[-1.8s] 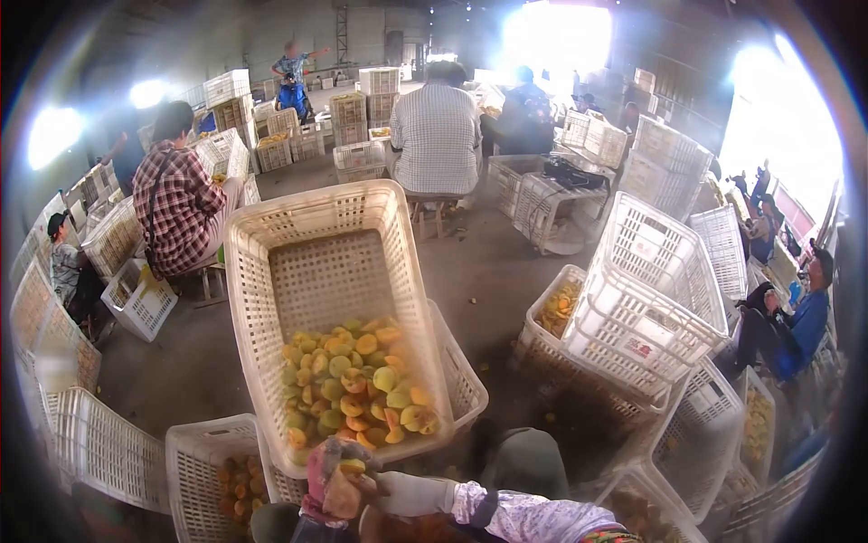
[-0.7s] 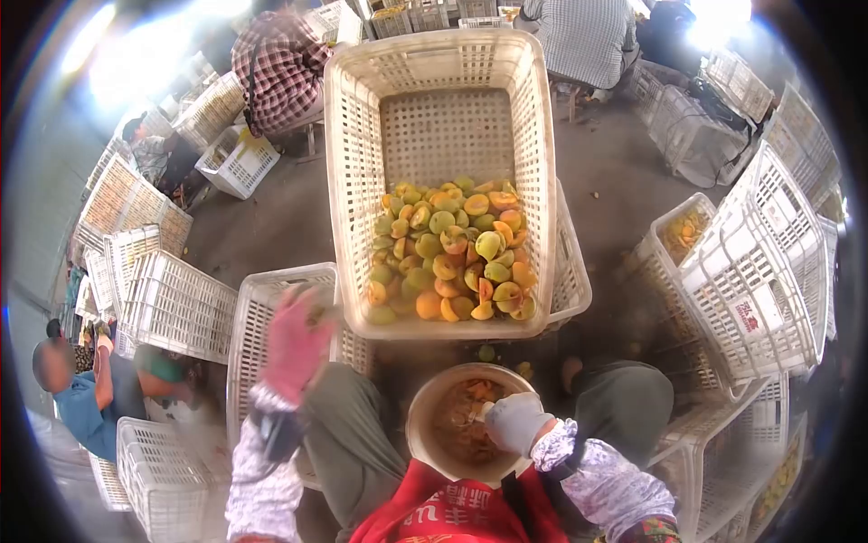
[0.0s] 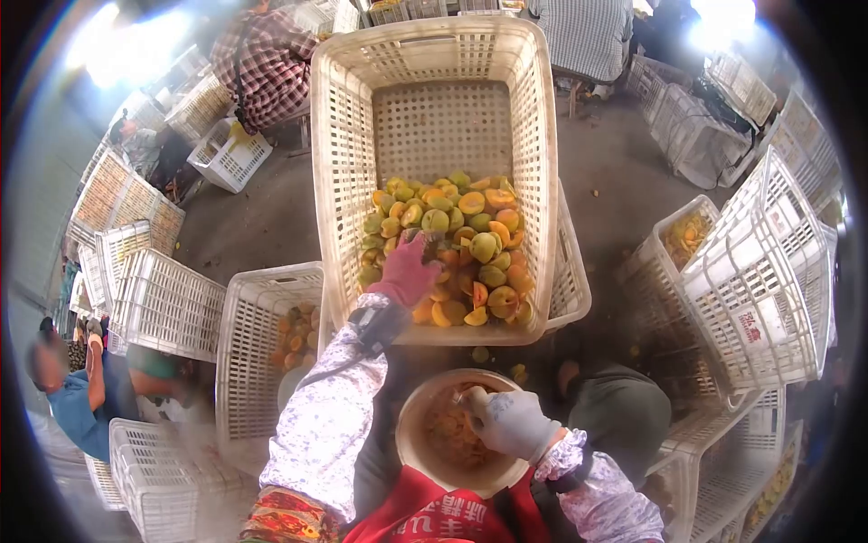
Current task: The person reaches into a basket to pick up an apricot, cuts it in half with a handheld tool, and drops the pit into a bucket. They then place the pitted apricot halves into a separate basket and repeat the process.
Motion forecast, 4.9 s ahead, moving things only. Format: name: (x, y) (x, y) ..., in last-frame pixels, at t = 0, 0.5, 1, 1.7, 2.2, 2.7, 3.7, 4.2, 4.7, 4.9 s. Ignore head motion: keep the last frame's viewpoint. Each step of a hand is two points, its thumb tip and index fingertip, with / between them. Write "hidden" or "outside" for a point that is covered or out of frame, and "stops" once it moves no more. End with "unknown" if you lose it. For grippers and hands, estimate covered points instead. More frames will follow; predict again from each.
metal pitting tool: (464, 398) (520, 280) (460, 270) (469, 275) (485, 273) (491, 275) (471, 290) (467, 292) (466, 287) (651, 311)
yellow-orange apricot half: hidden (446, 297) (435, 295) (447, 311) (423, 295) (428, 296) (449, 320) (446, 322) (466, 321) (608, 343)
left hand: (439, 264)/(434, 234) (440, 306)/(439, 264) (433, 324)/(431, 271) (441, 339)/(442, 294) (419, 315)/(413, 270) (402, 304)/(426, 269) (451, 342)/(448, 292) (445, 342)/(447, 297) (463, 351)/(483, 332) (446, 332)/(475, 320)
right hand: (474, 415)/(475, 399) (497, 303)/(499, 303) (443, 304)/(446, 290) (450, 322)/(460, 294) (465, 303)/(462, 287) (468, 304)/(468, 284) (460, 331)/(460, 308) (459, 331)/(460, 315) (464, 348)/(473, 329) (620, 362)/(609, 340)

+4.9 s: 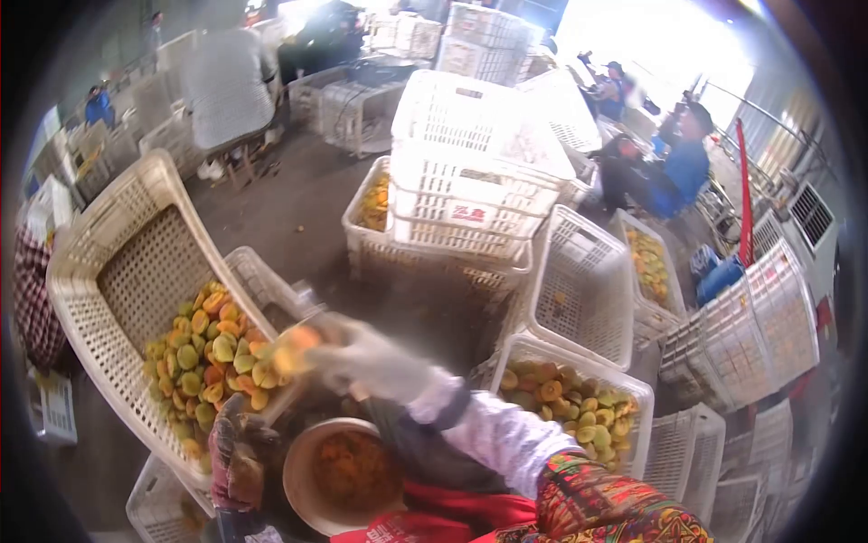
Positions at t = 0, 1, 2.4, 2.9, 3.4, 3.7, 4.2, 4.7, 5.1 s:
metal pitting tool: (306, 301) (424, 272) (215, 414) (215, 411) (230, 430) (234, 431) (243, 445) (265, 451) (279, 466)
yellow-green apricot half: hidden hidden (200, 425) (203, 423) (208, 433) (204, 426) (212, 440) (237, 444) (248, 454)
left hand: (225, 429)/(240, 405) (216, 419)/(227, 413) (217, 429)/(204, 406) (217, 434)/(199, 410) (215, 433)/(200, 417) (178, 423)/(198, 410) (192, 419)/(213, 423) (206, 423)/(227, 423) (218, 431)/(250, 434)
right hand: (307, 354)/(303, 344) (413, 283)/(408, 283) (235, 415)/(225, 402) (236, 421)/(230, 412) (256, 438)/(240, 425) (257, 440)/(241, 418) (263, 460)/(248, 441) (283, 469)/(274, 455) (295, 485)/(293, 484)

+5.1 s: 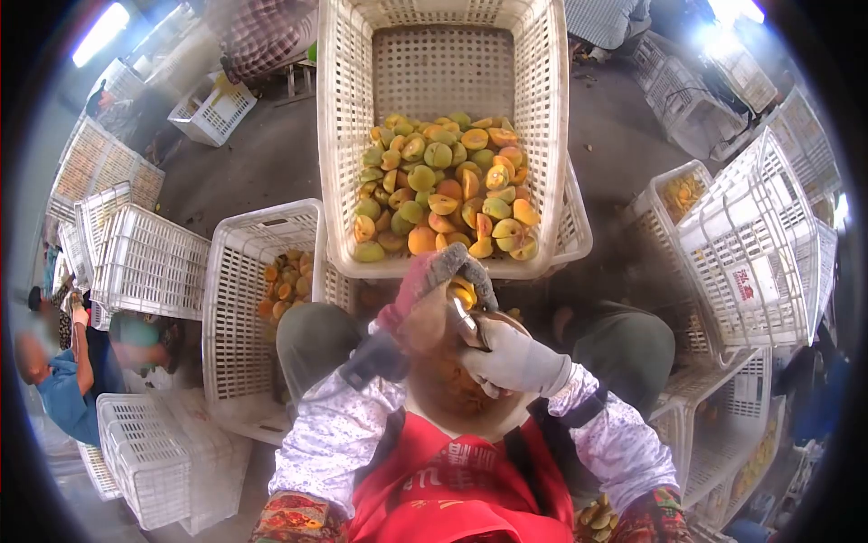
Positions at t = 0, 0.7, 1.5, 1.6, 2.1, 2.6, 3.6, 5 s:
metal pitting tool: (468, 326) (486, 374) (488, 291) (486, 281) (476, 280) (470, 289) (468, 294) (461, 307)
orange apricot half: hidden hidden (414, 228) (434, 241) (453, 265) (448, 277) (439, 279) (445, 286)
left hand: (460, 247)/(481, 278) (248, 289)/(238, 272) (392, 225)/(407, 208) (410, 243)/(428, 225) (461, 282)/(462, 243) (430, 253)/(453, 250) (445, 272)/(444, 267) (438, 255)/(449, 272)
right hand: (467, 356)/(460, 352) (498, 383)/(506, 368) (499, 315)/(508, 307) (496, 304)/(507, 295) (495, 297)/(493, 281) (486, 312)/(487, 292) (482, 312)/(480, 284) (460, 326)/(462, 318)

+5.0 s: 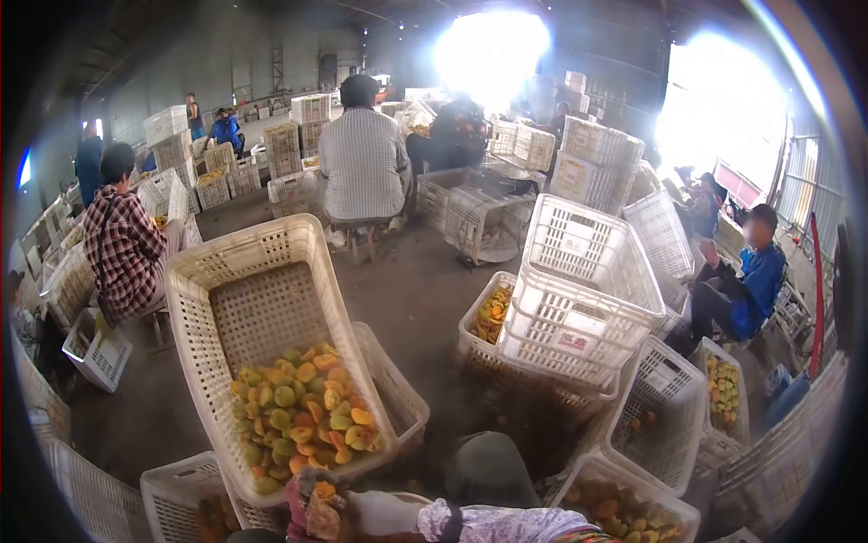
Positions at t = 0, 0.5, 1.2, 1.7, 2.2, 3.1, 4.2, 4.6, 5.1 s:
metal pitting tool: (345, 501) (334, 514) (377, 520) (393, 527) (385, 507) (368, 507) (345, 509) (347, 519) (350, 522)
orange apricot half: (324, 491) (314, 505) (245, 495) hidden hidden hidden hidden hidden hidden
orange apricot half: (300, 464) (300, 464) (300, 464) (300, 464) (299, 462) (337, 508) (326, 507) stops
apricot pit with orange flesh: hidden hidden (353, 514) (377, 526) (365, 499) hidden hidden hidden hidden
left hand: (307, 473)/(323, 481) (298, 477)/(316, 490) (218, 486)/(226, 475) (243, 493)/(229, 474) (299, 467)/(284, 452) (324, 520)/(323, 503) (337, 508)/(333, 495) (297, 496)/(314, 496) (303, 494)/(325, 499)
right hand: (350, 514)/(350, 508) (347, 535)/(360, 538) (384, 528)/(382, 516) (402, 533)/(410, 523) (399, 510)/(397, 501) (383, 519)/(379, 505) (367, 523)/(357, 506) (364, 534)/(351, 515) (367, 538)/(360, 526)

